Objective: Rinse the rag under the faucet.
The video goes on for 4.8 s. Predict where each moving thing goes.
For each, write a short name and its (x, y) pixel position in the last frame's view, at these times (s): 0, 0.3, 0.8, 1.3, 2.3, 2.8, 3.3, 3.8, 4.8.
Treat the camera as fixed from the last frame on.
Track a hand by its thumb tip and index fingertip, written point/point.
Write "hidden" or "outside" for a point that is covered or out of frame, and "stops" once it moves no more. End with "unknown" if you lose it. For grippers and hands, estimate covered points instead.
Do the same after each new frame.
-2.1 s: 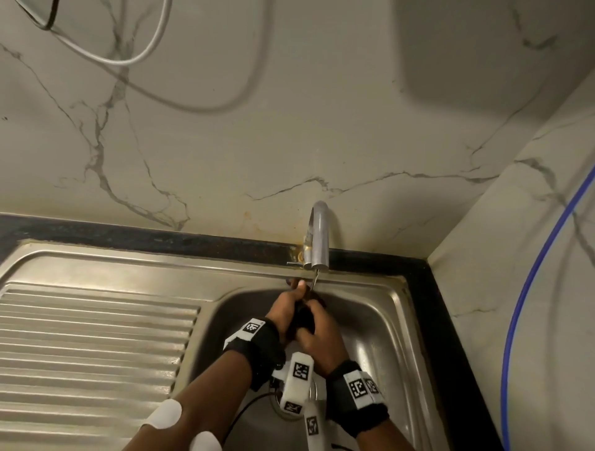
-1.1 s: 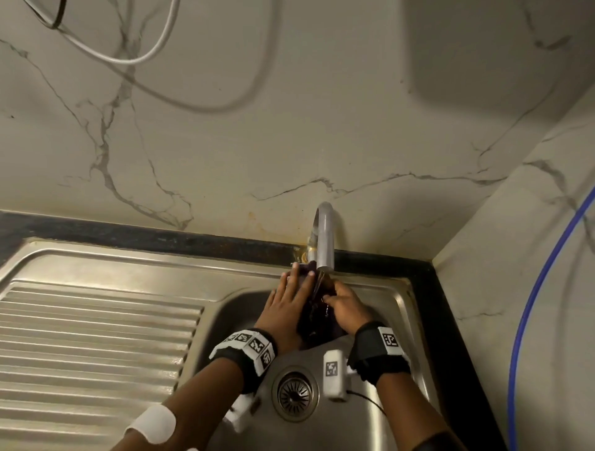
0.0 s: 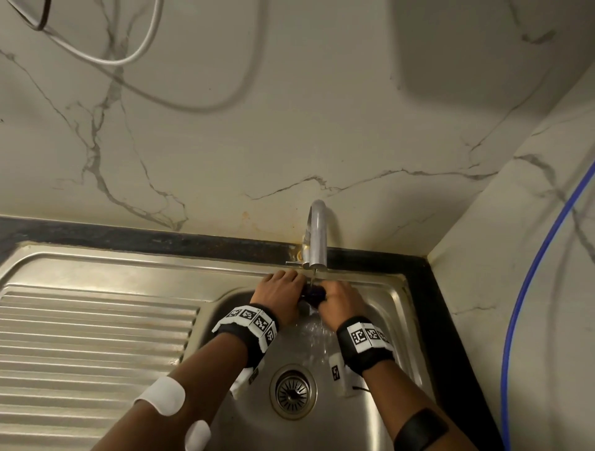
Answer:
purple and orange checked rag: (313, 294) (310, 297) (319, 299) (322, 318) (295, 289) (308, 299) (321, 309) (319, 318) (299, 298)
left hand: (303, 300)/(304, 279) (301, 302)/(302, 282) (297, 298)/(319, 275) (302, 295)/(312, 276) (291, 299)/(290, 285) (298, 286)/(300, 272) (311, 300)/(335, 270) (301, 301)/(311, 279) (298, 304)/(298, 299)
right hand: (319, 296)/(314, 294) (308, 310)/(304, 298) (304, 296)/(301, 284) (300, 319)/(297, 313) (301, 303)/(288, 273) (304, 299)/(301, 281) (314, 289)/(311, 280) (301, 316)/(297, 312) (290, 301)/(296, 284)

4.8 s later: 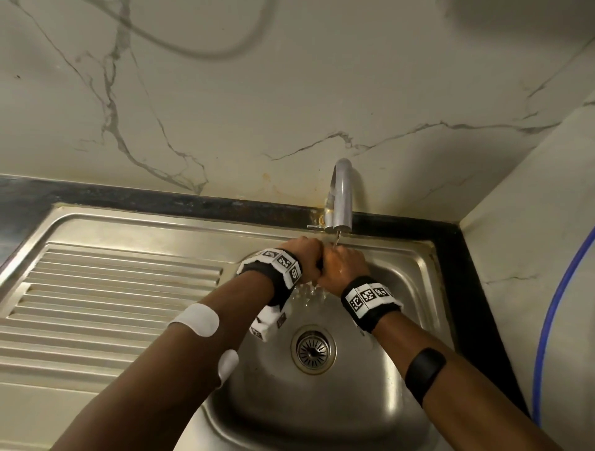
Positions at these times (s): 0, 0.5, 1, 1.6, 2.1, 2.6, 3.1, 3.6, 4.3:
purple and orange checked rag: (321, 262) (326, 262) (341, 268) (328, 262) (323, 270) (314, 273) (324, 279) (335, 284) (341, 285)
left hand: (320, 267)/(319, 263) (320, 276)/(325, 249) (340, 279)/(330, 252) (303, 254)/(313, 247) (306, 250)/(314, 243) (307, 218)/(303, 224) (305, 227)/(310, 228) (312, 224)/(312, 224) (337, 236)/(339, 233)
right hand: (311, 265)/(318, 248) (324, 277)/(324, 240) (340, 286)/(339, 261) (336, 263)/(339, 247) (324, 283)/(324, 267) (325, 264)/(321, 251) (323, 270)/(320, 259) (332, 270)/(327, 259) (347, 278)/(343, 270)

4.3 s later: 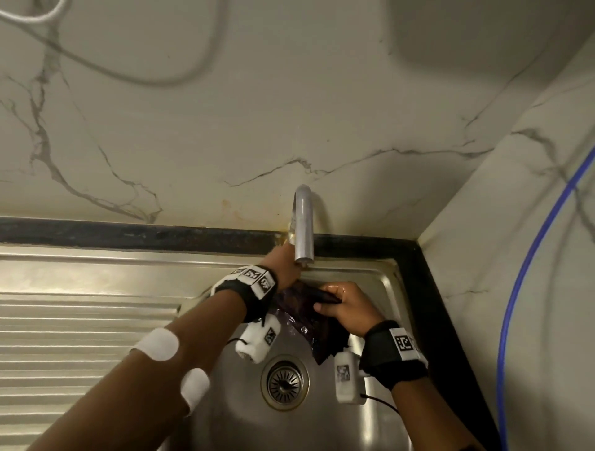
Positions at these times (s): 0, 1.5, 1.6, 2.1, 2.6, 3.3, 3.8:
purple and orange checked rag: (309, 313) (252, 350) (251, 350) (235, 391) (261, 365) (291, 380) (296, 380)
left hand: (301, 262)/(304, 258) (230, 357)/(250, 307) (214, 359)/(251, 308) (230, 342)/(267, 334) (239, 338)/(245, 322) (271, 306)/(284, 304) (290, 324)/(294, 316)
right hand: (314, 307)/(309, 298) (254, 360)/(257, 359) (243, 375)/(242, 361) outside/(218, 374) (244, 389)/(233, 367) (279, 367)/(270, 342) (272, 423)/(257, 387)

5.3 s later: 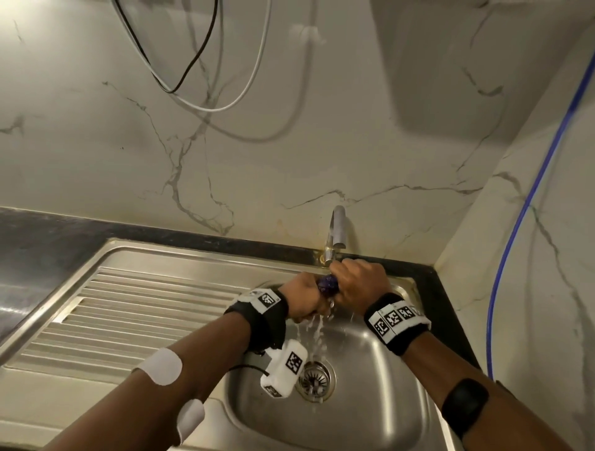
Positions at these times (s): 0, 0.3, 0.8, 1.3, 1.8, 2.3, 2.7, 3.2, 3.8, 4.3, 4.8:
purple and orange checked rag: (327, 285) (324, 288) (326, 287) (328, 290) (324, 274) (317, 287) (324, 271) (313, 281) (325, 275) (323, 268) (323, 270)
left hand: (327, 303)/(332, 303) (310, 293)/(316, 272) (324, 259)/(329, 252) (328, 253)/(335, 253) (310, 280)/(313, 269) (319, 318)/(325, 307) (287, 298)/(303, 254) (300, 249)/(303, 242) (311, 244)/(318, 235) (308, 280)/(314, 272) (323, 310)/(321, 295)
right hand: (334, 290)/(338, 279) (320, 299)/(325, 279) (312, 301)/(308, 278) (312, 316)/(309, 303) (328, 277)/(325, 269) (320, 281)/(323, 274) (322, 288)/(328, 269) (308, 300)/(300, 290) (309, 298)/(307, 282) (333, 272)/(329, 260) (317, 260)/(324, 254)

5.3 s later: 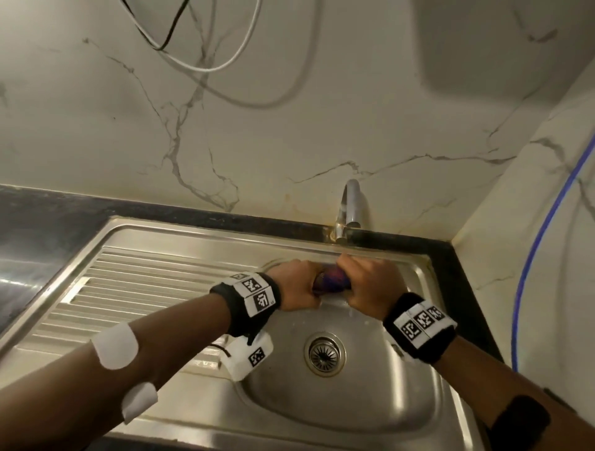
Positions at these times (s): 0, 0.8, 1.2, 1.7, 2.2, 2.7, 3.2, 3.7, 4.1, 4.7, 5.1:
purple and orange checked rag: (332, 280) (327, 273) (329, 274) (343, 254) (340, 264) (326, 293) (318, 291) (314, 302) (297, 308) (287, 335) (296, 369)
left hand: (322, 299)/(332, 281) (310, 237)/(313, 228) (331, 222)/(335, 223) (325, 254)/(332, 235) (336, 302)/(343, 292) (312, 305)/(321, 284) (292, 301)/(288, 292) (331, 314)/(327, 280) (295, 287)/(292, 263) (274, 313)/(270, 285) (273, 341)/(286, 325)
right hand: (337, 285)/(337, 268) (335, 285)/(317, 272) (313, 308)/(298, 283) (343, 256)/(346, 249) (334, 261)/(346, 255) (335, 310)/(336, 279) (338, 308)/(342, 272) (321, 280)/(317, 284) (302, 293)/(311, 282) (306, 321)/(302, 307) (321, 347)/(343, 323)

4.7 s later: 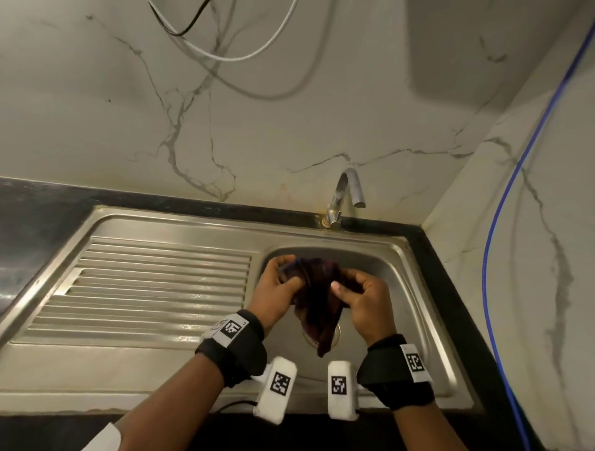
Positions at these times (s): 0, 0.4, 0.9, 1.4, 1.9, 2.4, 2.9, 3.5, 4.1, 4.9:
purple and orange checked rag: (317, 298) (332, 321) (327, 338) (328, 296) (317, 277) (319, 243) (316, 214) (238, 184) (124, 195) (58, 168)
left hand: (303, 280)/(295, 257) (314, 299)/(323, 285) (316, 324)/(328, 311) (282, 288)/(286, 270) (330, 202)/(333, 193) (347, 168)/(354, 170) (306, 110)/(310, 112) (142, 81)/(144, 76) outside outside
right hand: (334, 284)/(330, 272) (350, 302)/(366, 281) (343, 317)/(328, 320) (364, 262)/(354, 262) (324, 198)/(326, 196) (355, 185)/(352, 179) (392, 195)/(389, 200) (335, 141)/(326, 145) (213, 87)/(208, 96) (139, 168)/(135, 167)

